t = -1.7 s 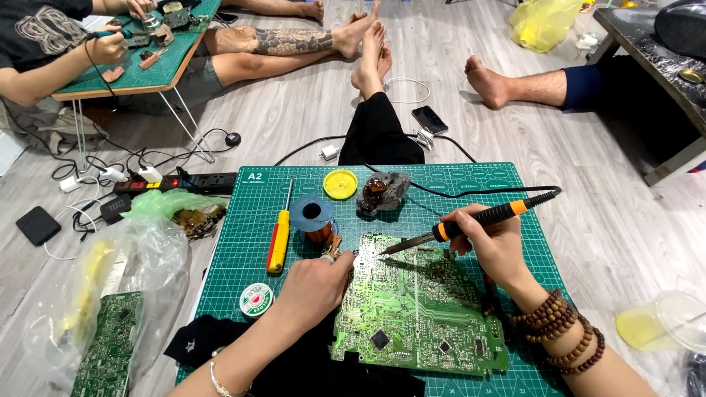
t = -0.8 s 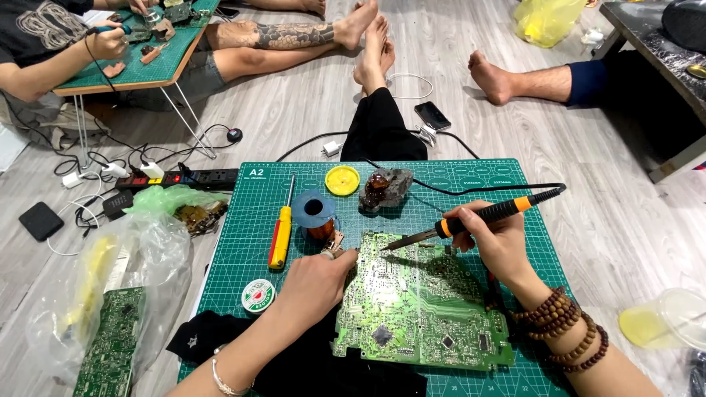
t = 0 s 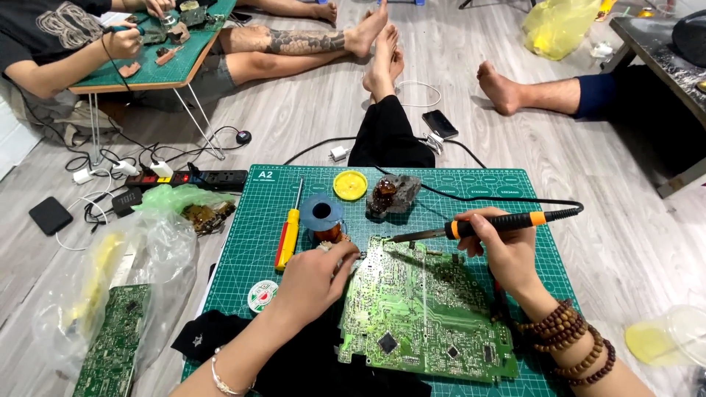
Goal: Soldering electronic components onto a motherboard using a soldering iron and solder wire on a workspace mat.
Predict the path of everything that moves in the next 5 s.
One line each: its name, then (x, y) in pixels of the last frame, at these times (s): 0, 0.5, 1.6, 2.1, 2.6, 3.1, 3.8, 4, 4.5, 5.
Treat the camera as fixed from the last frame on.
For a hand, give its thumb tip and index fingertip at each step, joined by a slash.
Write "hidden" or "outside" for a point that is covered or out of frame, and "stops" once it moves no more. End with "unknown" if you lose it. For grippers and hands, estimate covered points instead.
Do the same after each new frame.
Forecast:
left hand: (351, 259)/(355, 255) (358, 265)/(360, 262) (358, 264)/(359, 266) stops
right hand: (474, 215)/(456, 217) (475, 215)/(458, 221) (471, 220)/(459, 236) (473, 218)/(460, 231) stops

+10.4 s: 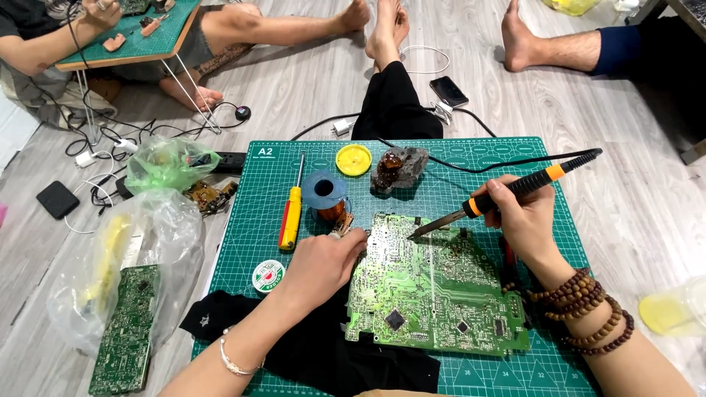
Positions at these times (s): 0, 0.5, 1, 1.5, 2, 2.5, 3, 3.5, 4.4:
right hand: (493, 180)/(478, 197) (493, 180)/(476, 198) (492, 182)/(476, 198) (494, 179)/(478, 196) (492, 177)/(476, 194) (493, 178)/(477, 195) (487, 183)/(474, 196) (471, 197)/(464, 191) (481, 188)/(473, 186)

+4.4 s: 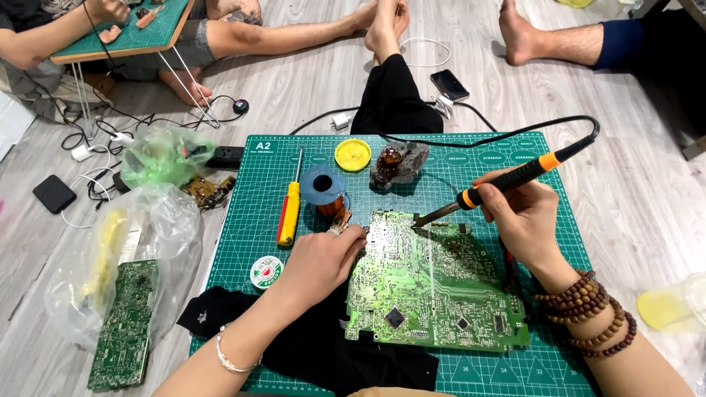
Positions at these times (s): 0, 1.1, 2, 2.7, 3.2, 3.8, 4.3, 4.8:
black and orange soldering iron: (500, 183) (506, 174) stops
right hand: (483, 183)/(474, 181) (491, 174)/(484, 171) stops

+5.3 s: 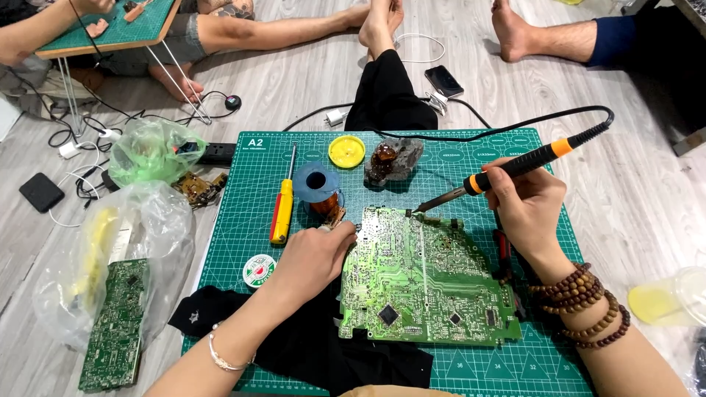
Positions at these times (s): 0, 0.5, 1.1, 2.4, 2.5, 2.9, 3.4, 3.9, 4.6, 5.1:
black and orange soldering iron: (507, 170) (525, 164) (531, 164) (527, 168) (525, 170) (523, 175) (525, 175) stops
right hand: (490, 168)/(484, 166) (514, 162)/(508, 167) (517, 162)/(511, 165) (508, 169)/(505, 169) (505, 170)/(503, 172) (503, 177)/(501, 174) (505, 176)/(503, 174) (504, 175)/(504, 174) (504, 175)/(502, 175) (510, 175)/(506, 173)

